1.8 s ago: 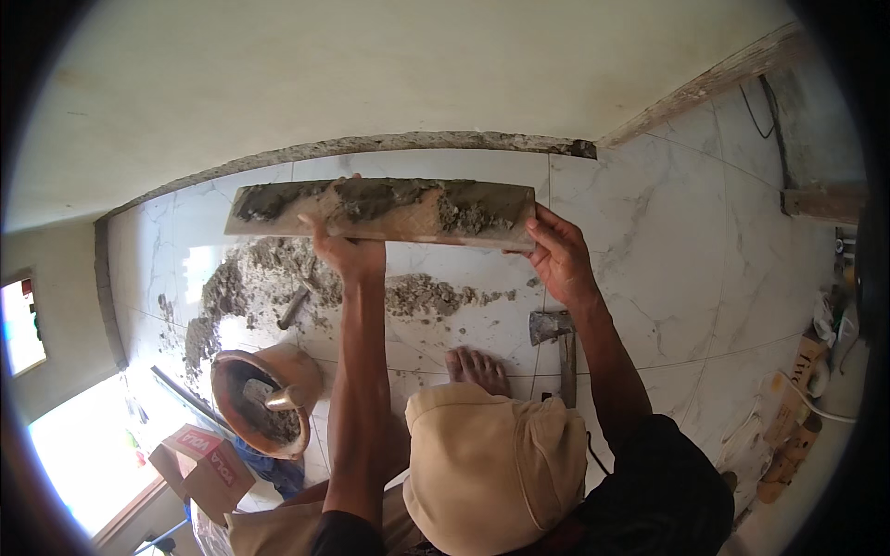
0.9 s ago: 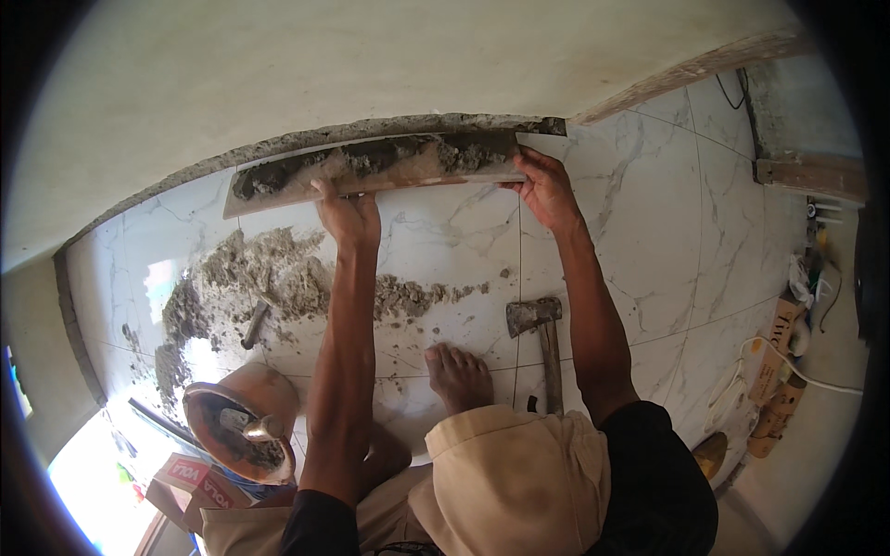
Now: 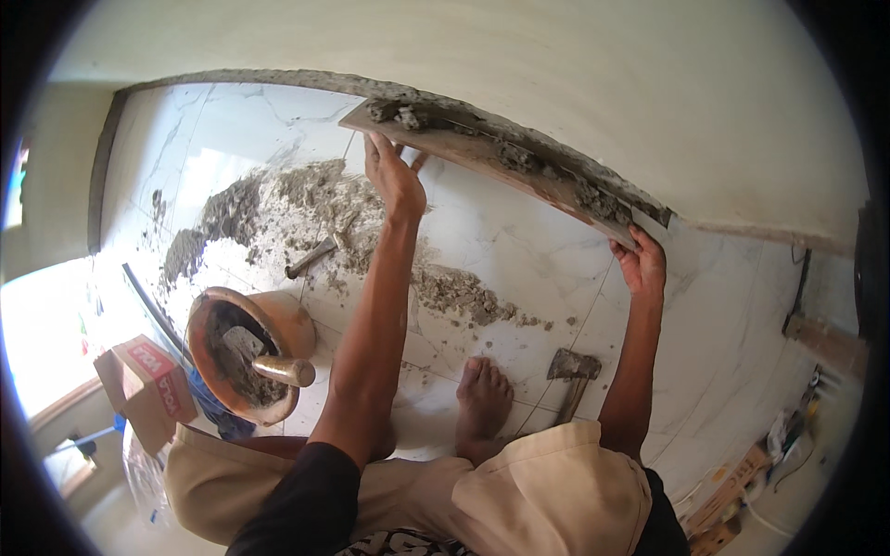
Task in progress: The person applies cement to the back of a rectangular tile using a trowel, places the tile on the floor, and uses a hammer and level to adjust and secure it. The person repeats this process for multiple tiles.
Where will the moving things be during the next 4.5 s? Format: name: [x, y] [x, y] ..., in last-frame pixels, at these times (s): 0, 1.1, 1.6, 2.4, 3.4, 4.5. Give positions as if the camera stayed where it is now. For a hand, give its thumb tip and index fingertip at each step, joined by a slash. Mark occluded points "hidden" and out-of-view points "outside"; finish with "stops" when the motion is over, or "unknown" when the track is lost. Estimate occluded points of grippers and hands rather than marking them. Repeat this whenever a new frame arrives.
long rectangular white marble tile: [501, 156] [503, 142] [527, 146] [515, 154] [512, 146] [520, 137]
left hand: [374, 131]/[378, 122] [355, 101]/[351, 89] [360, 95]/[348, 88] [398, 105]/[350, 82] [393, 101]/[350, 78] [428, 106]/[363, 116]
right hand: [633, 227]/[624, 219] [654, 217]/[641, 212] [655, 223]/[638, 210] [636, 213]/[638, 218] [641, 211]/[637, 210] [654, 216]/[653, 216]

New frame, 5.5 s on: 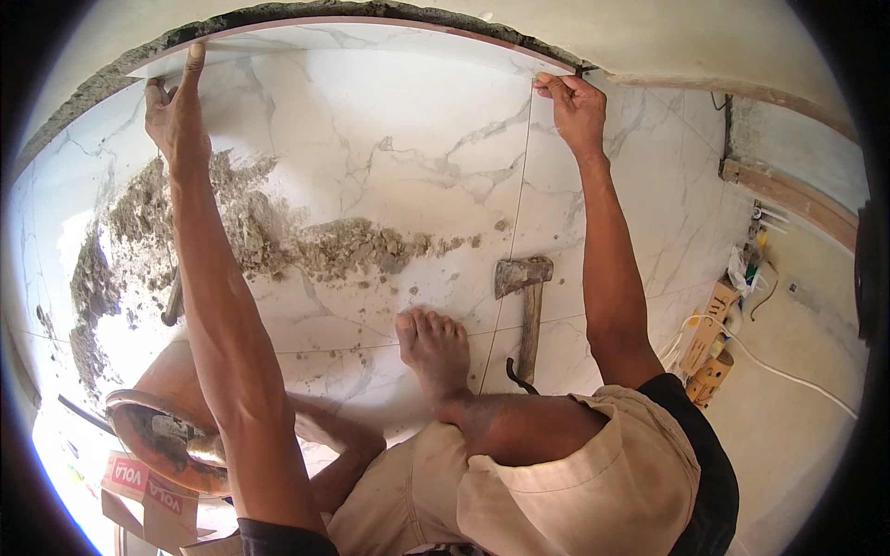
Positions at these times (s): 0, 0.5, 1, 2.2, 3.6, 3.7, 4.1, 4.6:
hatchet with wooden handle: [531, 311] [531, 311] [531, 311] [531, 311] [388, 207] [394, 190] [384, 187] [380, 187]
left hand: [203, 50]/[162, 72] [204, 49]/[165, 70] [210, 45]/[155, 75] [358, 43]/[218, 46] stops
right hand: [544, 76]/[537, 79] [547, 75]/[535, 74] [545, 72]/[537, 76] [537, 280]/[557, 275] [381, 245]/[385, 236] [382, 235]/[386, 225] [371, 231]/[378, 221] [367, 227]/[376, 217]

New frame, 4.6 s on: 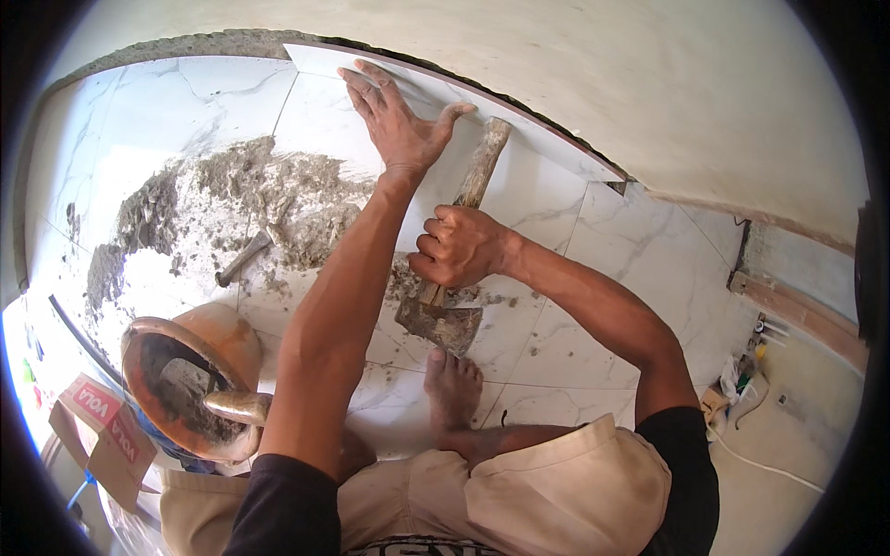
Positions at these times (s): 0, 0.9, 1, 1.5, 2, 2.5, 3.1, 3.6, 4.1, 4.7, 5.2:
hatchet with wooden handle: [459, 236] [434, 244] [432, 246] [448, 235] [459, 245] [461, 236] [474, 245] [475, 239] [451, 256] [343, 213] [344, 220]
left hand: [468, 111]/[361, 63] [473, 110]/[366, 69] [455, 109]/[364, 71] [469, 106]/[368, 68] [460, 116]/[370, 72] [452, 116]/[363, 73] [456, 117]/[359, 73] [454, 117]/[360, 72] [471, 131]/[399, 84] [505, 144]/[419, 87] [524, 132]/[415, 92]
right hand: [432, 265]/[443, 259] [426, 281]/[435, 274] [433, 280]/[441, 272] [442, 262]/[451, 254] [450, 285]/[459, 276] [443, 275]/[446, 264] [456, 279]/[467, 271] [451, 274]/[460, 267] [430, 297]/[446, 287] [351, 249]/[349, 236] [339, 250]/[344, 242]

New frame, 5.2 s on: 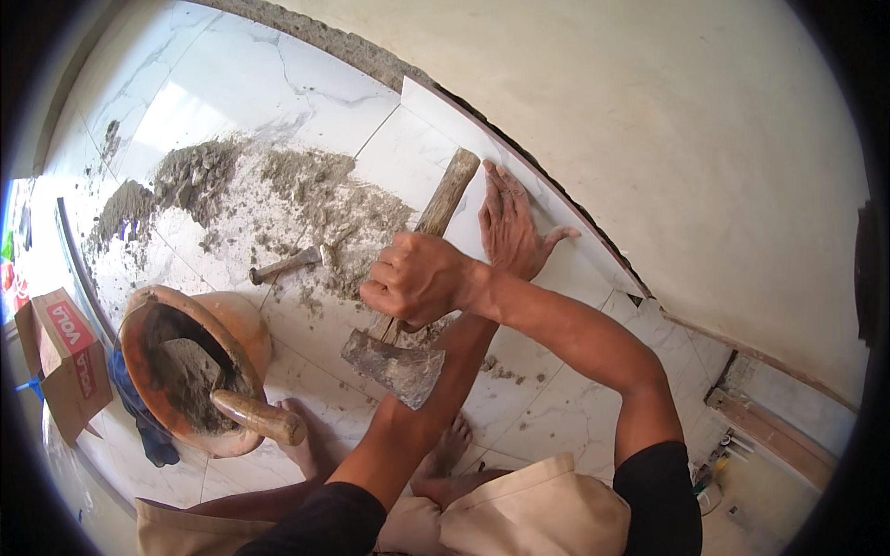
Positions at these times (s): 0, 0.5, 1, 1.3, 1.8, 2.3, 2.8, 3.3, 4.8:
hatchet with wooden handle: [413, 271] [395, 256] [403, 250] [416, 281] [529, 351] [515, 328] [511, 327] [498, 316] [493, 317]
left hand: [579, 236]/[500, 168] [580, 235]/[502, 170] [577, 234]/[500, 172] [565, 235]/[501, 173] [557, 225]/[482, 153] [556, 226]/[482, 153] [552, 213]/[481, 148] [546, 209]/[473, 145] [544, 204]/[469, 142]
right hand: [392, 294]/[402, 289] [367, 269]/[381, 269] [370, 270]/[385, 271] [370, 313]/[386, 296] [498, 363]/[511, 364] [489, 350]/[500, 347] [484, 346]/[495, 344] [472, 345]/[483, 341] [467, 342]/[479, 337]

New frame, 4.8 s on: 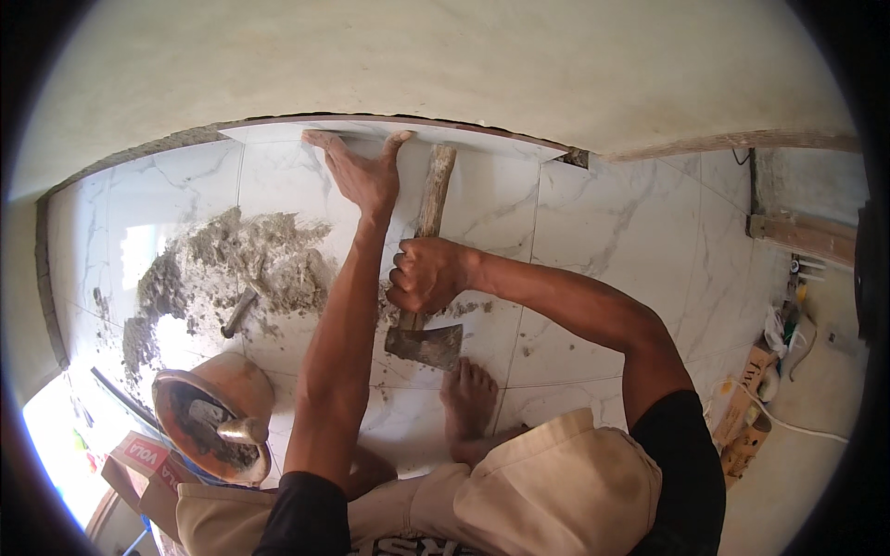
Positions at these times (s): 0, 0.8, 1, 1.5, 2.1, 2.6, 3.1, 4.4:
hatchet with wooden handle: [424, 259] [516, 293] [525, 295] [397, 266] [375, 247] [370, 252] [393, 258] [516, 309]
left hand: [408, 131]/[311, 131] [413, 133]/[312, 131] [391, 133]/[300, 133] [352, 132]/[261, 130] [359, 132]/[264, 129] [361, 132]/[265, 127] [344, 137]/[258, 134] [116, 321]/[128, 337]
right hand: [414, 294]/[419, 285] [496, 291]/[502, 285] [509, 298]/[512, 284] [389, 304]/[398, 297] [370, 289]/[377, 280] [369, 282]/[376, 276] [377, 295]/[382, 289] [520, 246]/[528, 225]

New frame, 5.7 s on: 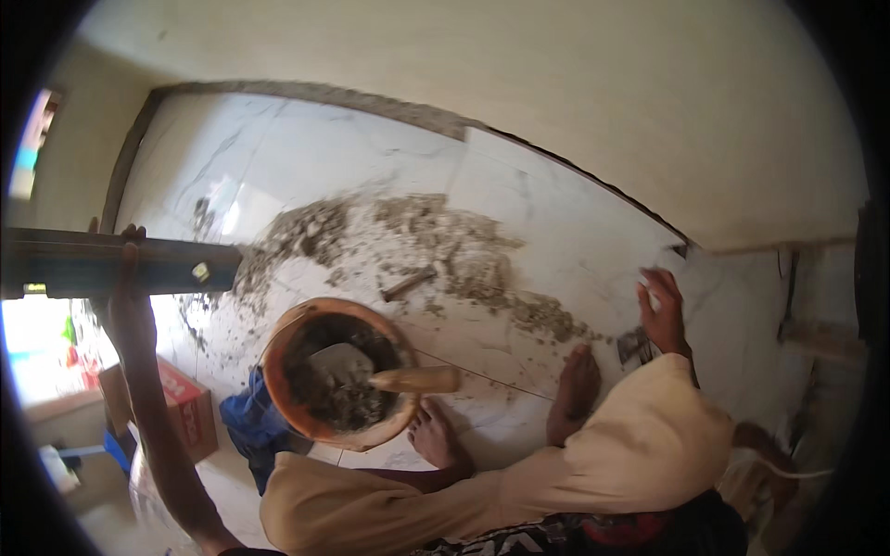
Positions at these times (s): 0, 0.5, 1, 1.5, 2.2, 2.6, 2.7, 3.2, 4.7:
blue spirit level: [104, 264] [431, 36] [444, 57] [416, 51] [422, 50] [415, 48] [428, 50] [559, 112] [702, 204]
left hand: [129, 254]/[118, 233] [505, 114]/[478, 99] [510, 111]/[474, 95] [488, 128]/[457, 104] [492, 131]/[462, 113] [487, 130]/[455, 107] [494, 130]/[464, 110] [600, 188]/[579, 166] [711, 222]/[697, 187]
right hand: [647, 292]/[650, 277] [574, 248]/[572, 232] [607, 274]/[605, 264] [606, 273]/[603, 264] [602, 281]/[601, 272] [623, 298]/[625, 289] [624, 296]/[626, 287] [586, 257]/[604, 240] [616, 264]/[643, 256]

